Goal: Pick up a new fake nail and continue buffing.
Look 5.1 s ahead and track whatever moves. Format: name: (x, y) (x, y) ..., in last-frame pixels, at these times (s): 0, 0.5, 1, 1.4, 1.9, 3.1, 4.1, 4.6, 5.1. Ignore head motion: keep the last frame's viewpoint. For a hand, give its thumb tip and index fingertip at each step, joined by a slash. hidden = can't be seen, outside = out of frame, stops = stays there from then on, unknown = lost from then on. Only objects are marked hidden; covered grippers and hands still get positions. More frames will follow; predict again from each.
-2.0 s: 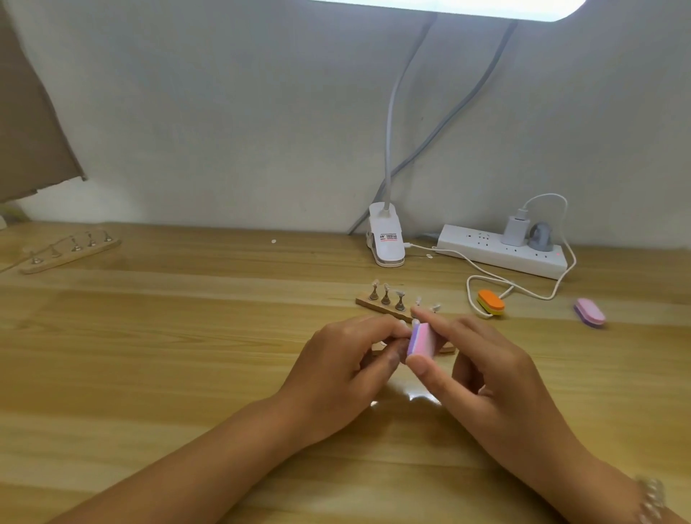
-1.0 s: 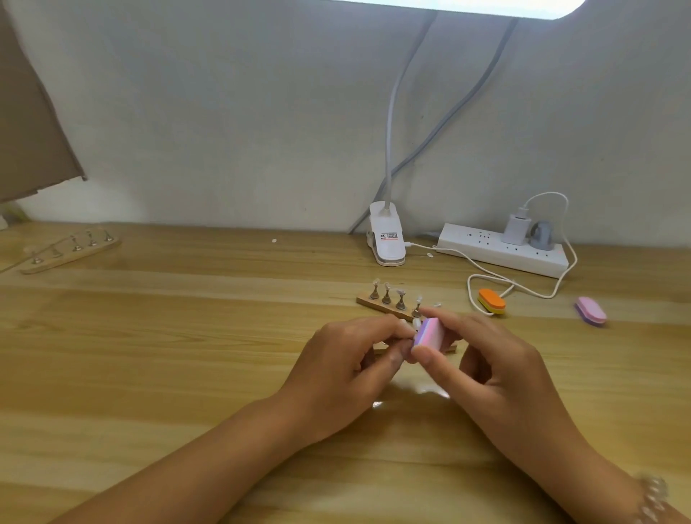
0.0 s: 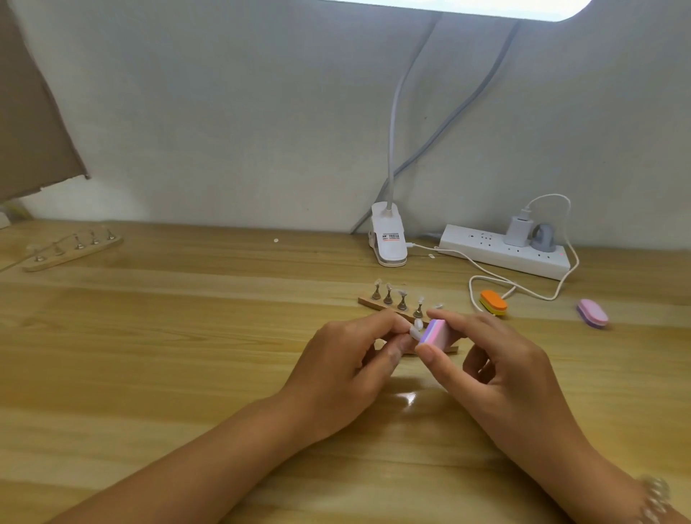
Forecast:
pink and purple nail buffer: (435, 335) (445, 324) (443, 326) (445, 327) (435, 331) (439, 332) (422, 347) (439, 333) (437, 337)
fake nail on metal holder: (413, 334) (379, 301) (387, 329) (386, 333) hidden hidden hidden hidden hidden
fake nail on metal holder: hidden hidden hidden (371, 331) (400, 323) (421, 349) (408, 339) (419, 348) (415, 351)
left hand: (406, 338)/(413, 347) (377, 310)/(387, 305) (387, 332)/(389, 331) (379, 334)/(371, 333) (396, 329)/(401, 322) (422, 349)/(420, 346) (407, 338)/(412, 335) (419, 349)/(417, 345) (421, 351)/(418, 348)
right hand: (411, 355)/(423, 315) (439, 344)/(432, 314) (436, 343)/(430, 324) (437, 343)/(431, 316) (420, 352)/(428, 311) (427, 342)/(426, 330) (410, 365)/(410, 334) (419, 348)/(426, 325) (419, 351)/(425, 333)

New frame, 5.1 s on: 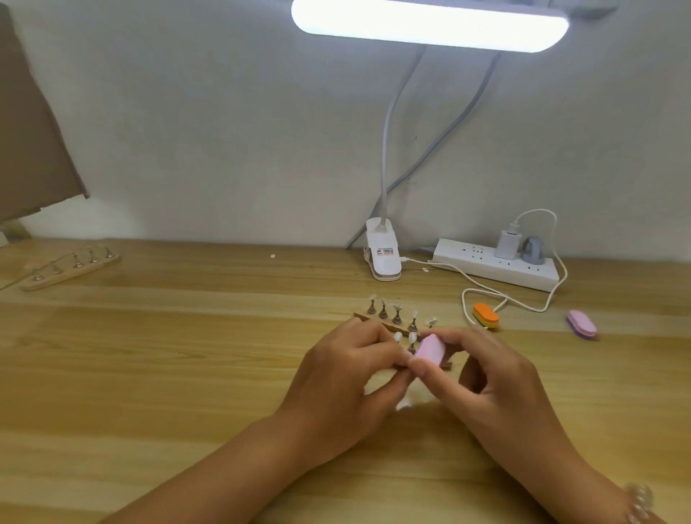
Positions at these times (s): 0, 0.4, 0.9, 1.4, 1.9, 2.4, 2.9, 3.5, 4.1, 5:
pink and purple nail buffer: (430, 351) (436, 354) (446, 347) (437, 350) (434, 352) (424, 362) (444, 340) (468, 372) (449, 381) (428, 358)
fake nail on metal holder: (409, 365) (408, 365) (418, 361) (411, 358) (407, 361) (410, 353) (412, 353) (416, 356) (414, 356) (408, 351)
left hand: (414, 365)/(412, 362) (415, 362)/(414, 360) (415, 361)/(414, 358) (413, 357)/(416, 354) (411, 357)/(418, 355) (406, 355)/(413, 350) (406, 353)/(411, 347) (410, 360)/(414, 353) (407, 359)/(413, 352) (404, 354)/(413, 350)
right hand: (412, 366)/(418, 347) (411, 367)/(434, 356) (425, 361)/(439, 353) (419, 361)/(431, 350) (418, 365)/(430, 354) (403, 381)/(416, 364) (426, 361)/(443, 302) (443, 358)/(449, 367) (413, 370)/(418, 355) (413, 365)/(421, 352)

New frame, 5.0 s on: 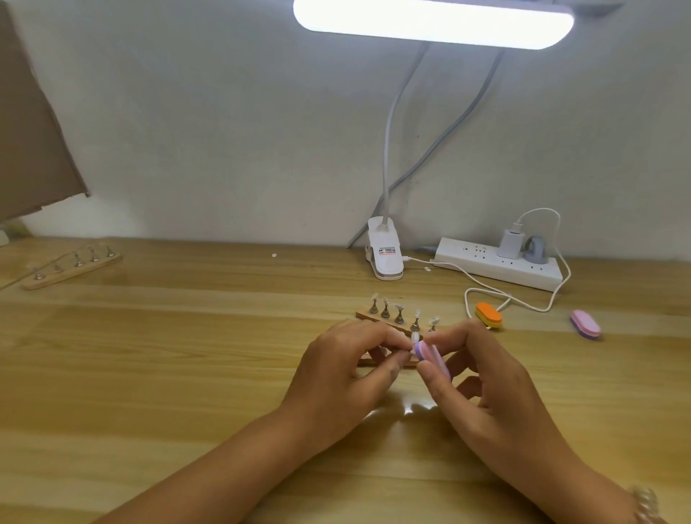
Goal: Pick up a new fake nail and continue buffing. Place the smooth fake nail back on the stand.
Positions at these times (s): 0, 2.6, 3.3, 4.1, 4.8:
pink and purple nail buffer: (432, 359) (464, 392) (464, 392) (467, 388) (469, 384)
wooden nail stand: (408, 364) hidden hidden hidden outside

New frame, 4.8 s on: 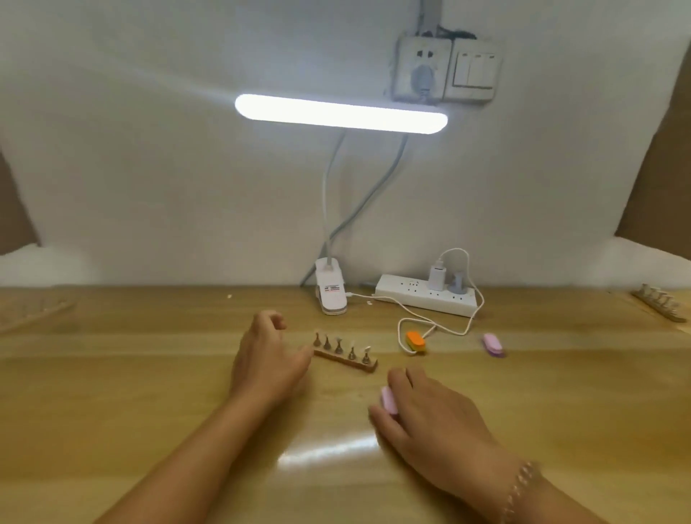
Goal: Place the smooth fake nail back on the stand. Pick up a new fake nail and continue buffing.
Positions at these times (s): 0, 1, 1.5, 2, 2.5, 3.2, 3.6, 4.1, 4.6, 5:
pink and purple nail buffer: (389, 401) (398, 374) (378, 387) (372, 380) (343, 367) (354, 370) (353, 369) (350, 367) (349, 369) (343, 377)
wooden nail stand: (340, 358) (328, 373) (300, 367) stops
fake nail on metal holder: (367, 354) (375, 367) (352, 375) (340, 370) (333, 362) (341, 378) (340, 376) (339, 373) (334, 373) hidden
left hand: (306, 343)/(282, 318) (319, 374)/(316, 357) (349, 400)/(348, 375) (333, 385)/(331, 378) (329, 367)/(340, 372) (333, 378)/(349, 384) (335, 382)/(346, 387) (334, 377)/(350, 383) (332, 375)/(345, 385) (332, 374)/(340, 387)
right hand: (368, 395)/(387, 387) (370, 373)/(376, 373) (343, 384)/(347, 382) (353, 380)/(361, 367) (346, 374)/(330, 340) (344, 372)/(351, 364) (342, 371)/(350, 365) (340, 375)/(346, 359) (340, 383)/(346, 360) (335, 389)/(338, 361)

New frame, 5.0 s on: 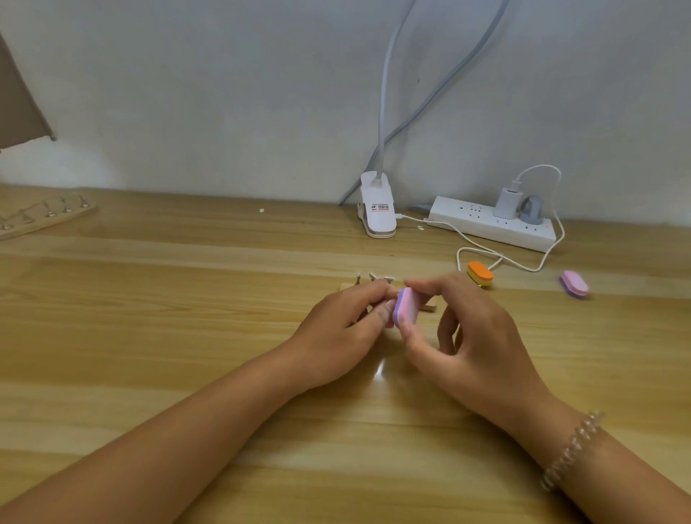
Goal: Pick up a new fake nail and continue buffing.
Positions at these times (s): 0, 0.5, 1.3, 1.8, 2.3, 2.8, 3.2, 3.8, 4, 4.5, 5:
pink and purple nail buffer: (406, 308) (404, 308) (406, 304) (408, 301) (405, 303) (410, 297) (418, 295) (410, 302) (417, 297) (408, 300) (405, 306)
right hand: (401, 322)/(405, 289) (399, 321)/(399, 291) (398, 316)/(409, 297) (398, 314)/(409, 294) (397, 316)/(404, 291) (401, 315)/(410, 284) (408, 317)/(421, 291) (402, 321)/(408, 291) (408, 315)/(414, 288) (401, 313)/(402, 286) (397, 330)/(407, 299)

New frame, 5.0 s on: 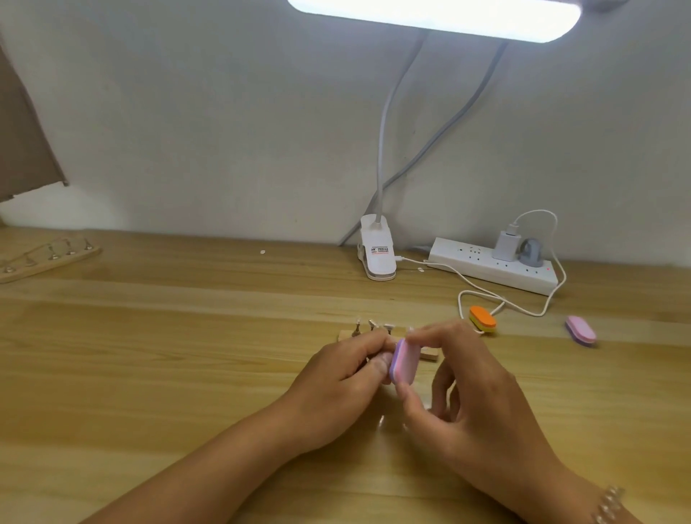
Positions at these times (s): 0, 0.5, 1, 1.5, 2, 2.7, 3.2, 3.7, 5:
pink and purple nail buffer: (405, 361) (421, 345) (408, 359) (446, 336) (428, 372) (413, 344) (421, 343) (449, 339) (421, 348)
fake nail on metal holder: (402, 353) (402, 353) (399, 351) (396, 348) (412, 377) (398, 345) (407, 357) (409, 356) (402, 355)
left hand: (394, 354)/(406, 376) (392, 361)/(414, 374) (390, 364)/(412, 365) (397, 350)/(406, 367) (405, 381)/(418, 386) (394, 346)/(410, 359) (403, 360)/(413, 380) stops
right hand: (398, 387)/(407, 353) (411, 370)/(426, 339) (398, 376)/(414, 350) (452, 328)/(441, 333) (431, 347)/(422, 356) (415, 360)/(399, 327) (414, 365)/(418, 338) (424, 353)/(462, 333) (402, 362)/(424, 349)

